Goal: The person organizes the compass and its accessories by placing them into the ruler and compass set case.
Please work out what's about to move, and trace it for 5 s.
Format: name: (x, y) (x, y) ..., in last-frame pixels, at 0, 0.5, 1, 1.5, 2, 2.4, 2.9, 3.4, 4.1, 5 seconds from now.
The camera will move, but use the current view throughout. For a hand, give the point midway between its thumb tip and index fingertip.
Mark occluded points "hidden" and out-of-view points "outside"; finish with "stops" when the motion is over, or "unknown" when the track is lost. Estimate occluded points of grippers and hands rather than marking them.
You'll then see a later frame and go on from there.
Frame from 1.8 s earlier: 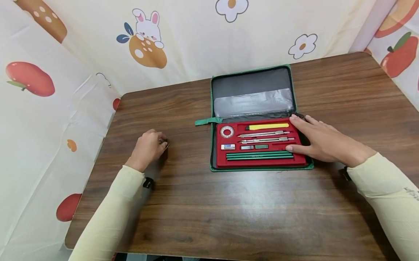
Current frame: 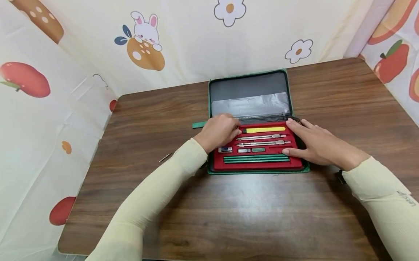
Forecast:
left hand: (241, 130) (242, 132) (237, 134) (190, 137) (165, 156) (163, 156) (171, 151) (199, 144) (218, 145) (240, 139)

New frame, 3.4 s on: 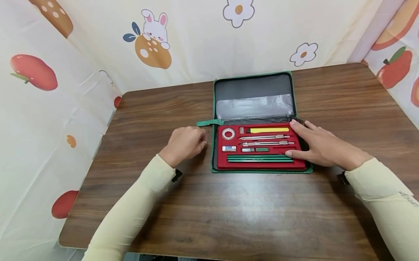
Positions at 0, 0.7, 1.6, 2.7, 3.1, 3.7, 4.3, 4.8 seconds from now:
green zippered compass set case: (259, 126) (259, 126) (259, 126) (259, 126) (259, 126) (225, 123) stops
left hand: (204, 142) (223, 144) (245, 139) (253, 141) (222, 122) (188, 86) (176, 78) (176, 73)
right hand: (290, 138) (272, 137) (252, 131) (257, 125) (257, 125) (258, 127) (257, 128) (247, 149)

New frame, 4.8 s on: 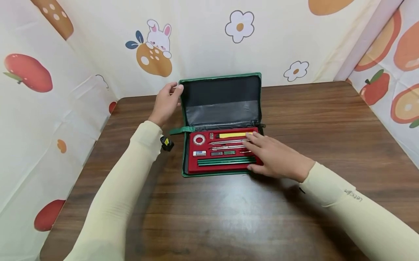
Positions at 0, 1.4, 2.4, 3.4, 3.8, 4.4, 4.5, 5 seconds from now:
green zippered compass set case: (223, 129) (227, 147) (226, 148) (225, 148) (225, 148) (226, 146) stops
left hand: (179, 81) (190, 162) (232, 163) (240, 165) (242, 166) unknown
right hand: (247, 156) (259, 173) (271, 130) (277, 136) (281, 150) (284, 165) (284, 168) (283, 173)

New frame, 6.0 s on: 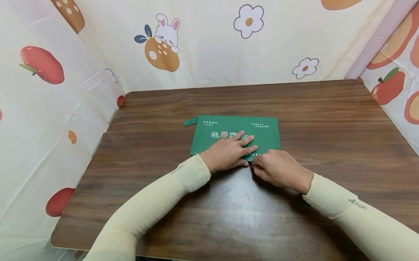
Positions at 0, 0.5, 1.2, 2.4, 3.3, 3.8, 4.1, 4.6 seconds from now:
left hand: (253, 156) (248, 163) (241, 167) (209, 164) (190, 162) (190, 153) (193, 141) unknown
right hand: (259, 172) (254, 173) (256, 156) (263, 156) (269, 155) stops

